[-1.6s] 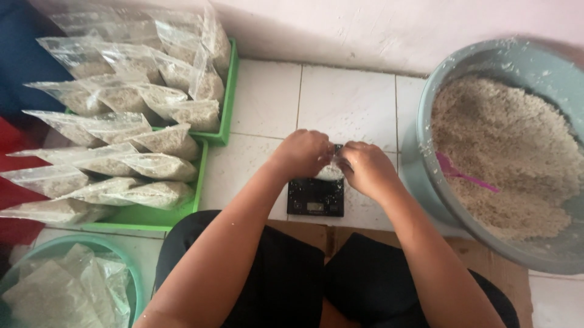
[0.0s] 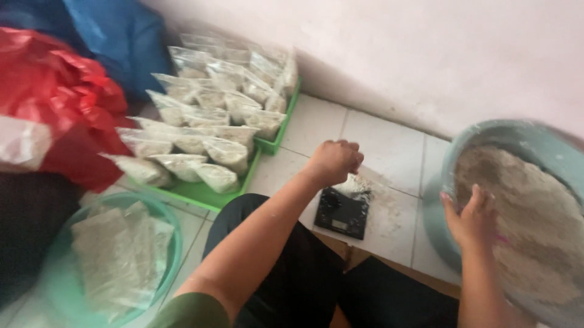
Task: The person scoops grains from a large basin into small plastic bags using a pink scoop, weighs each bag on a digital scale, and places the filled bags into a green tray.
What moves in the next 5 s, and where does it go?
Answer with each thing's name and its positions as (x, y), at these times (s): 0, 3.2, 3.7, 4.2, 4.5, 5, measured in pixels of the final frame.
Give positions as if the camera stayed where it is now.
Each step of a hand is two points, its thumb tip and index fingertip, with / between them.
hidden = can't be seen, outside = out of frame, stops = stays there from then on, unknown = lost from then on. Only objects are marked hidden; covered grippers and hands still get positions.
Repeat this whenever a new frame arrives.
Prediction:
clear plastic bag of grains: (349, 182) (175, 183) stops
clear plastic bag: hidden (119, 241) (103, 238) (191, 160) (405, 147) (409, 168)
left hand: (353, 168)/(353, 170) (129, 277)/(85, 280) (76, 256)/(87, 258) (150, 166)/(159, 186) (402, 123)/(388, 144) (402, 144)/(395, 148)

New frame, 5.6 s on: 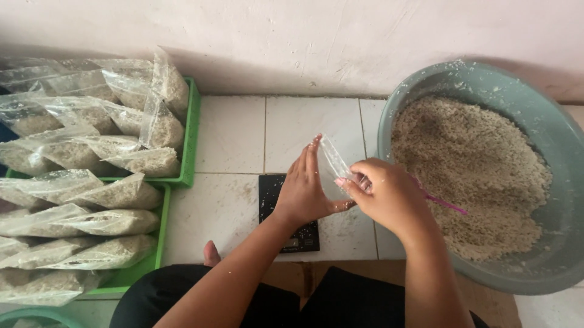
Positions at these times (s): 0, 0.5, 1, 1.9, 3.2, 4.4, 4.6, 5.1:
clear plastic bag: (336, 169) (348, 181) (372, 204) (358, 196) (358, 198) (351, 187) (351, 186) (362, 194)
pink plastic scoop: (438, 200) (438, 200) (425, 194) (446, 219) (455, 176) (374, 186) (397, 181) (435, 183)
left hand: (356, 206)/(318, 139) (356, 213)/(337, 155) (375, 232)/(366, 182) (368, 229)/(355, 171) (364, 225)/(355, 176) (363, 212)/(340, 161) (361, 213)/(340, 161) (369, 227)/(351, 171)
right hand: (346, 185)/(349, 177) (363, 177)/(364, 166) (456, 200)/(467, 194) (470, 216)/(469, 219) (471, 180)/(489, 201) (398, 201)/(400, 213) (429, 197)/(431, 208) (453, 196)/(454, 198)

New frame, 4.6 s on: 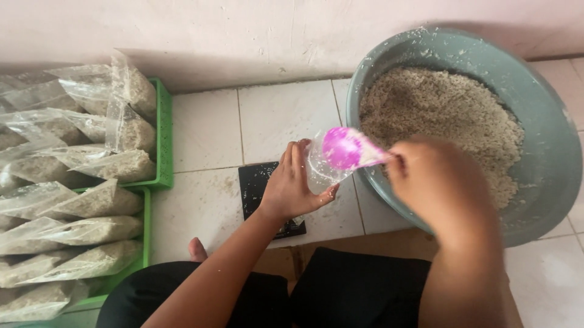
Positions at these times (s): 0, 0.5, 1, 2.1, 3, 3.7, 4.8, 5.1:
clear plastic bag: (325, 165) (336, 171) (336, 174) (338, 174) (327, 172) (336, 171) stops
pink plastic scoop: (365, 153) (414, 154) (399, 163) (404, 147) (343, 167) (422, 149) (416, 157) (427, 145)
left hand: (336, 189)/(311, 142) (344, 202)/(322, 150) (342, 202)/(322, 152) (343, 201)/(324, 153) (337, 196)/(310, 151) (343, 200)/(322, 148) (340, 201)/(321, 152) (343, 201)/(323, 153)
right hand: (394, 164)/(399, 175) (431, 164)/(433, 166) (407, 165)/(405, 165) (418, 147)/(449, 166) (356, 187)/(364, 196) (435, 159)/(438, 160) (427, 159)/(432, 161) (447, 150)/(444, 161)

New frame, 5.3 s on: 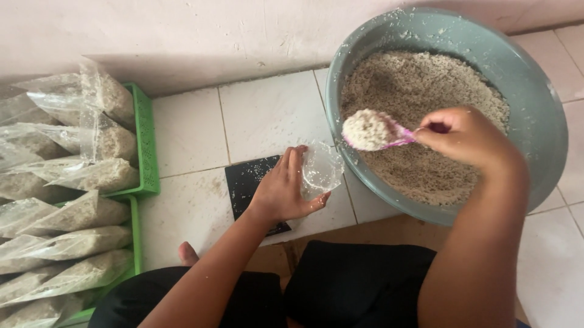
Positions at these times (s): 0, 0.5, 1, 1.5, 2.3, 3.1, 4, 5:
pink plastic scoop: (396, 136) (355, 157) (337, 154) (409, 131) (396, 136) (373, 144) (333, 158) (383, 160)
left hand: (330, 195)/(306, 149) (328, 196)/(300, 147) (323, 186)/(293, 142) (328, 198)/(302, 146) (329, 201)/(304, 154) (325, 194)/(305, 150) (320, 189)/(293, 143) (323, 193)/(302, 155)
right hand: (419, 140)/(418, 152) (373, 158)/(381, 175) (356, 167)/(368, 182) (425, 139)/(424, 147) (408, 140)/(411, 141) (393, 146)/(392, 152) (355, 169)/(360, 185) (397, 153)/(404, 151)

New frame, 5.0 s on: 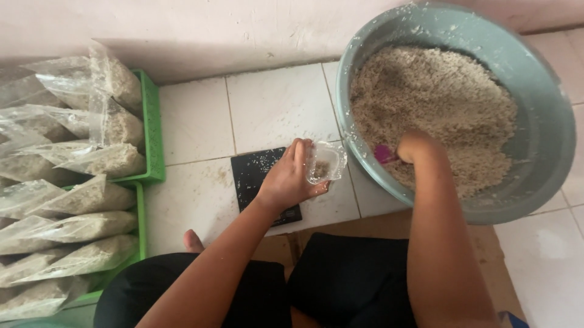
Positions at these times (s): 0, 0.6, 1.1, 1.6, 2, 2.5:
clear plastic bag: (324, 164) (323, 171) (320, 173) (274, 175) (259, 177) (256, 179)
pink plastic scoop: (389, 156) (411, 164) stops
left hand: (329, 186)/(309, 148) (332, 193)/(319, 154) (314, 168)/(302, 175) (264, 176)/(260, 183) (250, 171)/(239, 183) (237, 151)/(217, 163)
right hand: (403, 149)/(410, 147) (339, 155)/(344, 164) (343, 162)/(352, 173) (292, 160)/(295, 161) (271, 165)/(277, 158) (301, 124)/(315, 113)

